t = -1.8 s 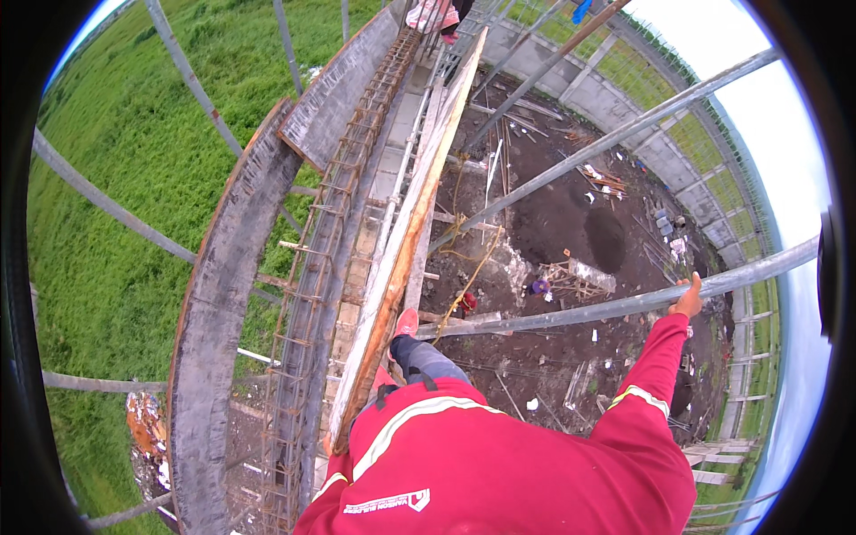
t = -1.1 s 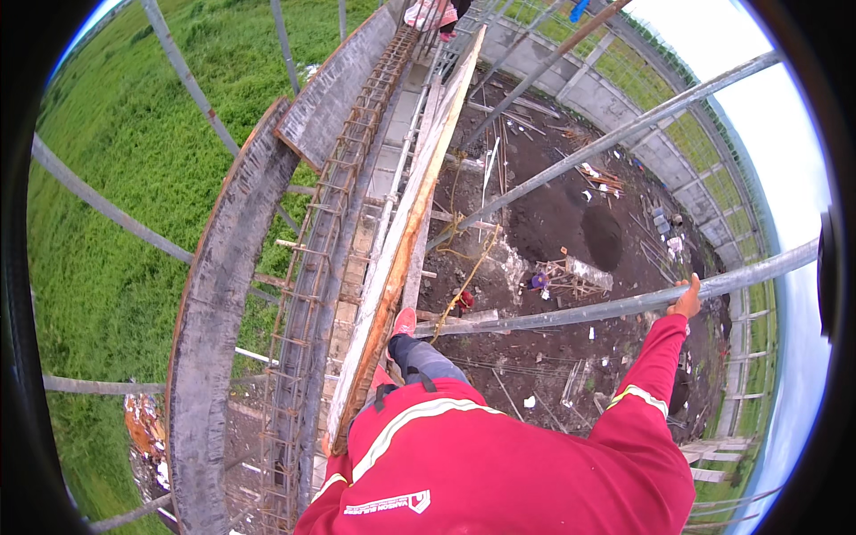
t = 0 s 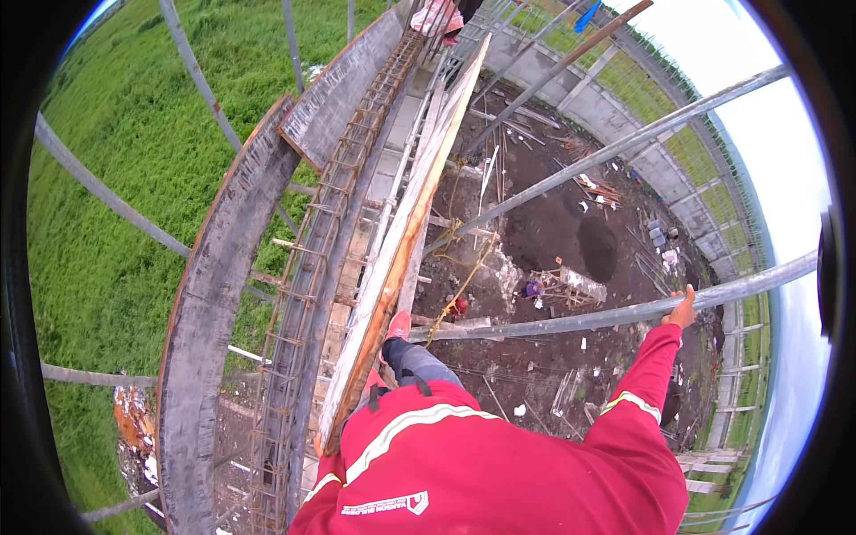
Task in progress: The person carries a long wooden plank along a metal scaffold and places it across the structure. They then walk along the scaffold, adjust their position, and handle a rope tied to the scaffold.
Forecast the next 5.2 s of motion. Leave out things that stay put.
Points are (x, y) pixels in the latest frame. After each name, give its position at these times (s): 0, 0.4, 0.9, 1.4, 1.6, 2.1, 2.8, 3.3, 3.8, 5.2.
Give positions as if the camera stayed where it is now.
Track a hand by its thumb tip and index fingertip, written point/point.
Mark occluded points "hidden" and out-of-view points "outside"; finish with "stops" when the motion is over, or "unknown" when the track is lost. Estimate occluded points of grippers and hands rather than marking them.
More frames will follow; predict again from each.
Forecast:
left hand: (334, 447)/(318, 437) (334, 446)/(317, 436) (334, 448)/(317, 437) (333, 449)/(317, 439) (333, 448)/(318, 439) (331, 451)/(317, 442) (324, 457)/(313, 449) (330, 452)/(321, 444) (334, 450)/(326, 444) (337, 451)/(332, 449)

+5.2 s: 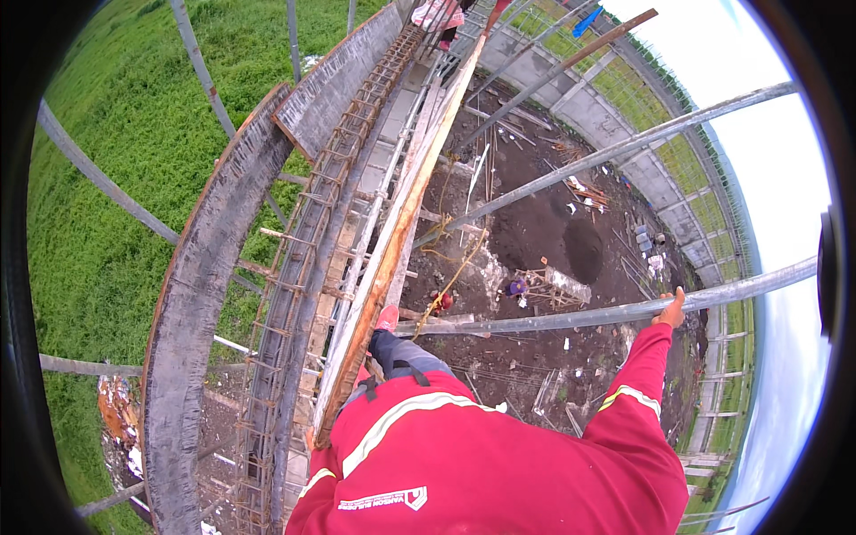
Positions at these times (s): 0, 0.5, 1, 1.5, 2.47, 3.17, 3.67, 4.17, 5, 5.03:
long wooden formwork plank: (400, 221) (400, 222) (399, 223) (400, 223) (385, 257) (385, 257) (386, 248) (402, 188) (420, 187) (420, 188)
left hand: (323, 445)/(318, 442) (322, 444)/(318, 442) (323, 446)/(320, 446) (322, 448)/(321, 449) (310, 431)/(317, 427) (304, 425)/(314, 418) (329, 374)/(337, 368) (345, 290)/(352, 287) (377, 276)/(382, 277) (376, 277)/(382, 278)
right hand: (680, 286)/(674, 295) (680, 287)/(675, 294) (682, 287)/(676, 295) (682, 287)/(678, 296) (694, 291)/(689, 296) (711, 298)/(704, 302) (713, 296)/(705, 298) (705, 342)/(697, 348) (544, 354)/(566, 359) (515, 338)/(535, 343)

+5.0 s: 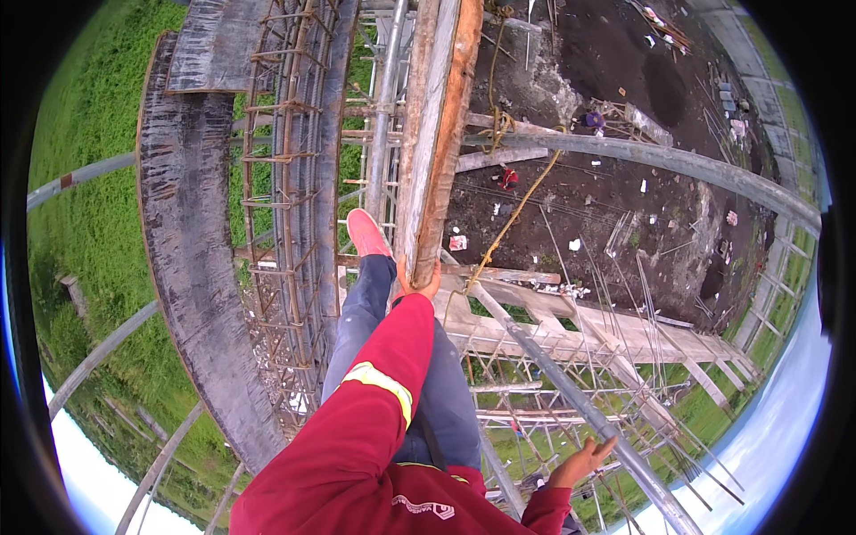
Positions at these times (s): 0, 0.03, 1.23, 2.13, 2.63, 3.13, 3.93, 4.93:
long wooden formwork plank: (448, 80) (449, 82) outside outside (508, 16) outside outside outside
left hand: (399, 255)/(409, 246) (399, 256)/(409, 247) (260, 330)/(266, 331) (244, 294)/(250, 295) (122, 184)/(125, 190) (330, 31)/(325, 33) (230, 42)/(229, 54) outside
right hand: (593, 438)/(616, 438) (566, 420)/(591, 415) (410, 254)/(446, 234) (469, 267)/(496, 248) (470, 282)/(496, 260) (478, 235)/(507, 220) outside/(502, 4) (470, 4)/(500, 9)

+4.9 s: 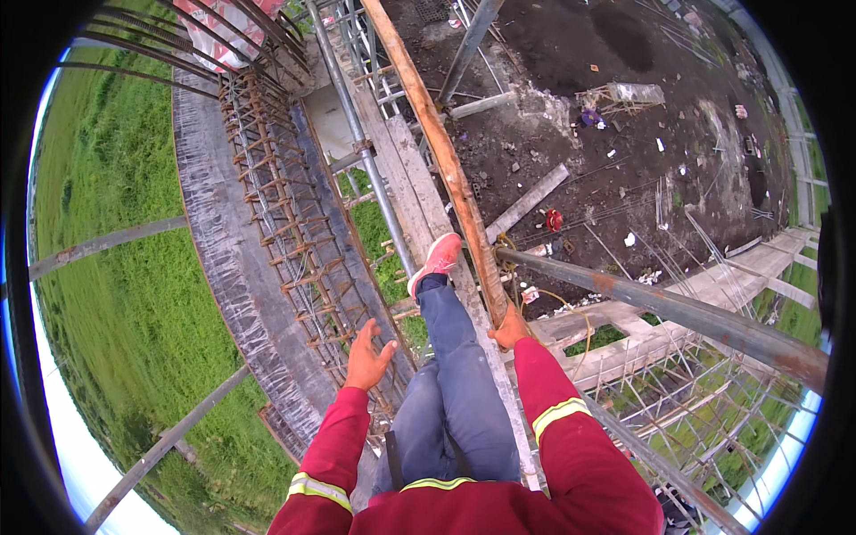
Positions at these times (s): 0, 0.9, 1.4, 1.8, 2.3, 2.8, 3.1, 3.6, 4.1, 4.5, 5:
long wooden formwork plank: (435, 134) (393, 80) (381, 62) (378, 52) (375, 10) (363, 12) (368, 11) (371, 17) (370, 5) (373, 2) outside
left hand: (393, 346)/(372, 322) (457, 218)/(456, 214) (457, 227)/(457, 223) (439, 221)/(453, 211) (382, 89)/(399, 84) (312, 4)/outside outside unknown
right hand: (489, 333)/(511, 303) (473, 351)/(504, 318) (474, 359)/(498, 338) (477, 359)/(500, 336) (430, 215)/(456, 197) (397, 112)/(420, 103) (407, 115)/(431, 103) (407, 117)/(432, 104) (415, 116)/(440, 104) (422, 119)/(449, 108) (423, 109)/(445, 104)

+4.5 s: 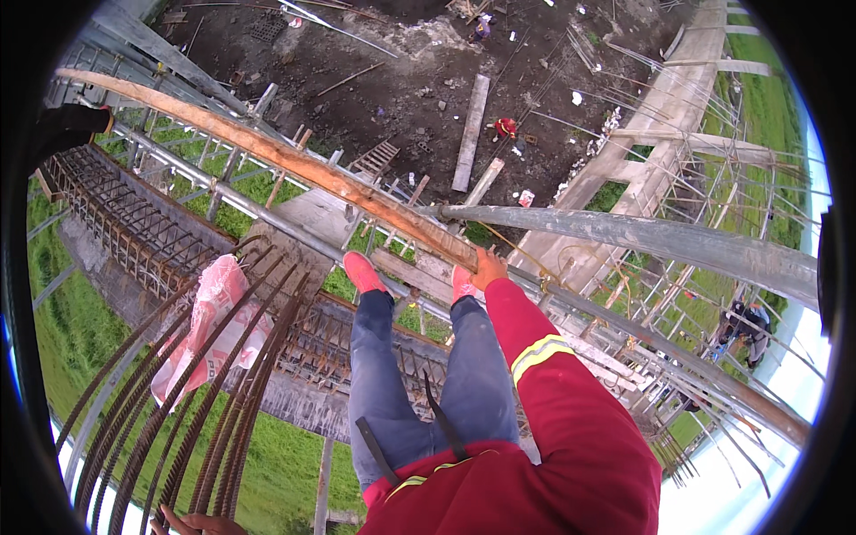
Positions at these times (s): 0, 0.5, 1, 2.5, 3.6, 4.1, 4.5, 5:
long wooden formwork plank: (301, 163) (308, 163) (315, 166) (211, 154) (161, 130) (186, 124) (183, 127) (175, 140)
left hand: (182, 524)/(168, 507) (166, 511)/(146, 495) (363, 387)/(343, 355) (361, 259)/(371, 241) (212, 185)/(225, 165) (227, 191)/(236, 152) (269, 201)/(269, 177) (267, 218)/(264, 193)
right hand: (470, 279)/(479, 248) (464, 268)/(473, 245) (464, 265)/(468, 247) (390, 277)/(398, 249) (633, 303)/(621, 292) (691, 249)/(703, 263) (692, 251)/(699, 262) (696, 255)/(699, 265)

